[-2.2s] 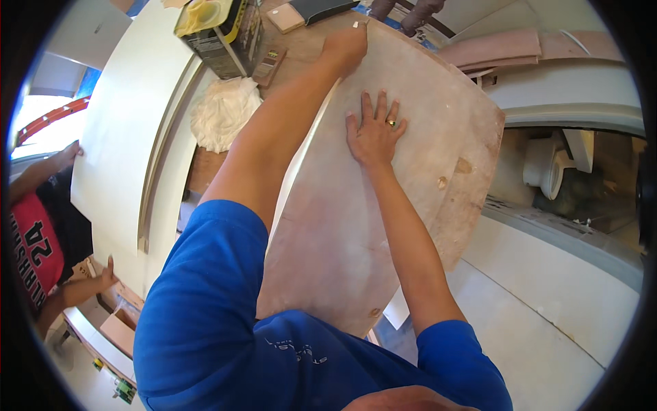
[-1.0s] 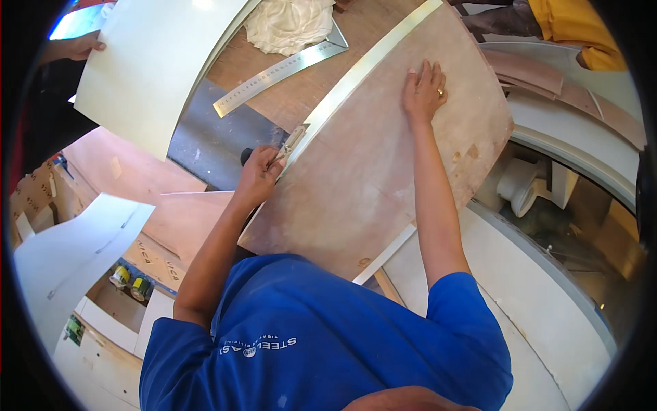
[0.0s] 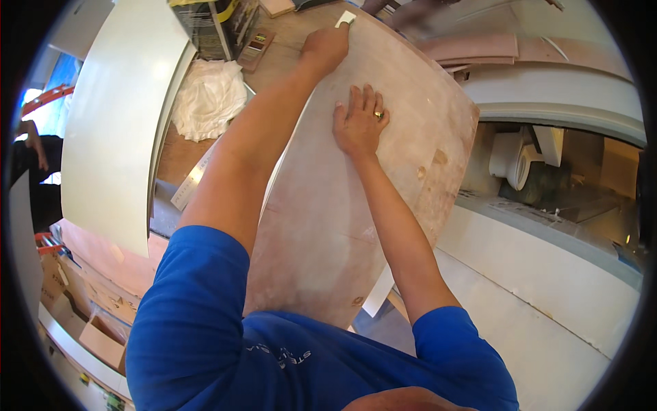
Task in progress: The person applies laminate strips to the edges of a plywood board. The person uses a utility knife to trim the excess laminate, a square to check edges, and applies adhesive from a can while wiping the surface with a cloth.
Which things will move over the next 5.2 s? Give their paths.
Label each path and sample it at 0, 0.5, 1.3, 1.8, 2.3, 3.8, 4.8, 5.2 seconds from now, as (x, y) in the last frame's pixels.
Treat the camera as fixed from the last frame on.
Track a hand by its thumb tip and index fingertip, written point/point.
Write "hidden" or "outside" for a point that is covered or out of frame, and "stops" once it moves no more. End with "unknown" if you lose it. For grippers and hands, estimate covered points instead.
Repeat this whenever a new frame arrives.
plywood board with white laminate face: (344, 180) (344, 180) (344, 180) (344, 180) (349, 181) (370, 239) (473, 258) (473, 202)
metal utility knife: (345, 25) (335, 49) (242, 237) (219, 244) (237, 177) (338, 306) (298, 172) (360, 151)
long cream laminate strip: (285, 152) (285, 152) (285, 152) (274, 159) (268, 132) (294, 72) stops
left hand: (339, 40)/(340, 33) (328, 67)/(328, 58) (235, 253)/(238, 253) (215, 268)/(218, 271) (233, 201)/(229, 202) (317, 325)/(310, 317) (292, 190)/(304, 189) (347, 164)/(356, 166)
right hand: (340, 106)/(356, 89) (339, 105)/(354, 87) (324, 110)/(329, 76) (324, 110)/(312, 66) (391, 250)/(411, 244) (422, 131)/(436, 127) (575, 225)/(570, 210) (586, 199)/(581, 177)

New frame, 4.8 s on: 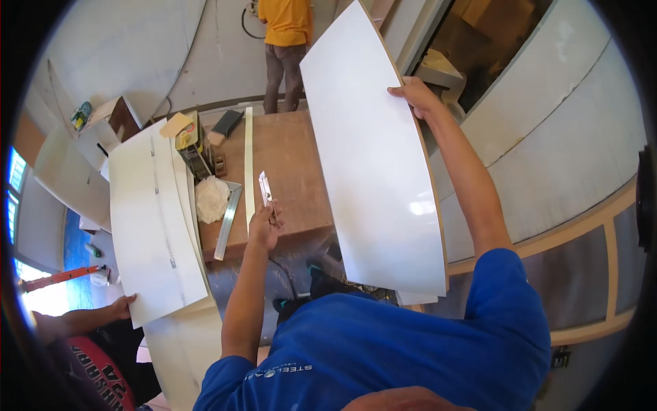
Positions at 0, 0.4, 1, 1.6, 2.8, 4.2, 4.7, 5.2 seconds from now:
plywood board with white laminate face: (372, 159) (359, 139) (317, 167) (310, 171) (313, 191) (310, 170) stops
metal utility knife: (267, 193) (293, 167) (271, 169) (268, 170) (276, 215) (236, 193) stops
left hand: (269, 203)/(276, 201) (288, 180)/(294, 179) (265, 189)/(268, 190) (260, 192)/(264, 192) (265, 230)/(267, 230) (230, 208)/(232, 214) (242, 208)/(228, 205) (277, 222)/(263, 222)
right hand: (387, 88)/(386, 88) (384, 74)/(381, 71) (339, 126)/(340, 117) (333, 143)/(334, 135) (372, 234)/(373, 232) (348, 181)/(354, 170) (350, 183)/(354, 174) (361, 210)/(366, 202)

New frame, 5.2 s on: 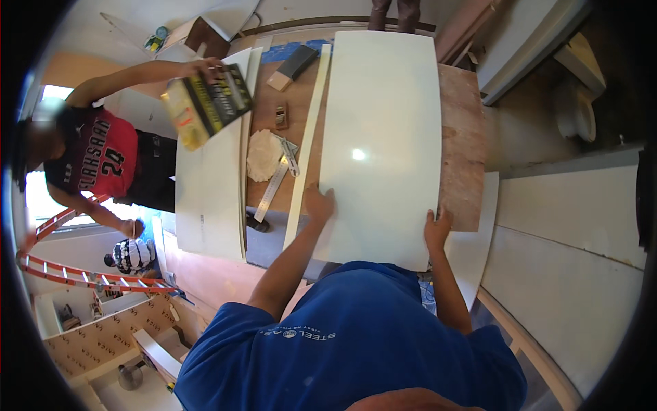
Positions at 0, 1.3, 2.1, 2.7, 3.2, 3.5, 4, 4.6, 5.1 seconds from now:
plywood board with white laminate face: (380, 146) (372, 180) (326, 161) (328, 152) (321, 159) (323, 149) (382, 167) (384, 152) (386, 150)
left hand: (331, 191)/(316, 185) (289, 201)/(296, 199) (282, 177)/(291, 183) (284, 165)/(293, 172) (283, 157)/(290, 167) (283, 159)/(291, 170) (314, 188)/(319, 187) (328, 206)/(331, 210) (318, 193)/(325, 198)
right hand: (429, 211)/(440, 203) (408, 224)/(410, 209) (381, 103)/(369, 116) (415, 70)/(397, 63) (427, 48)/(405, 47) (419, 40)/(402, 36) (459, 188)/(450, 187) (441, 180)/(438, 183) (439, 117)/(441, 125)

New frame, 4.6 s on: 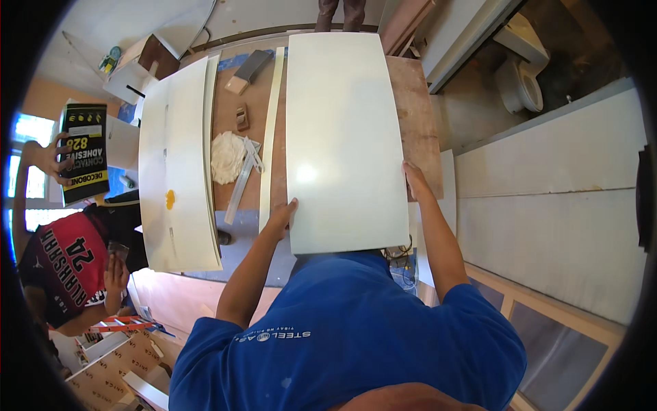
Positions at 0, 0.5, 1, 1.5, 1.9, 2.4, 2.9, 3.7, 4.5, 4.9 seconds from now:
plywood board with white laminate face: (345, 139) (346, 137) (351, 127) outside (599, 73) (550, 153) (446, 136) (337, 152) (324, 155) (327, 156)
left hand: (297, 201)/(300, 206) (285, 188)/(292, 194) (300, 152)/(297, 151) outside outside (315, 40)/(368, 28) (315, 35)/(330, 30) (282, 120)/(281, 121) (261, 133)/(254, 129) (266, 133)/(260, 133)
right hand: (402, 159)/(400, 164) (392, 103)/(393, 111) (405, 72)/(403, 81) unknown

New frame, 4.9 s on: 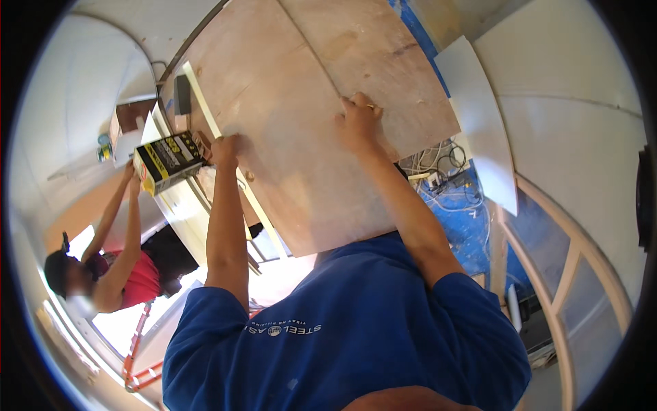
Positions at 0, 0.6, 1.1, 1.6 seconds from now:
plywood board with white laminate face: (293, 134) (291, 126) (269, 153) (269, 153)
long cream laminate strip: (241, 180) (250, 181) (260, 185) (260, 185)
left hand: (237, 135)/(234, 135) (261, 205)/(250, 206) (266, 212)/(264, 214) (243, 162)/(239, 170)
right hand: (338, 119)/(342, 100) (335, 90)/(336, 71) (283, 183)/(266, 166) (291, 184)/(265, 164)

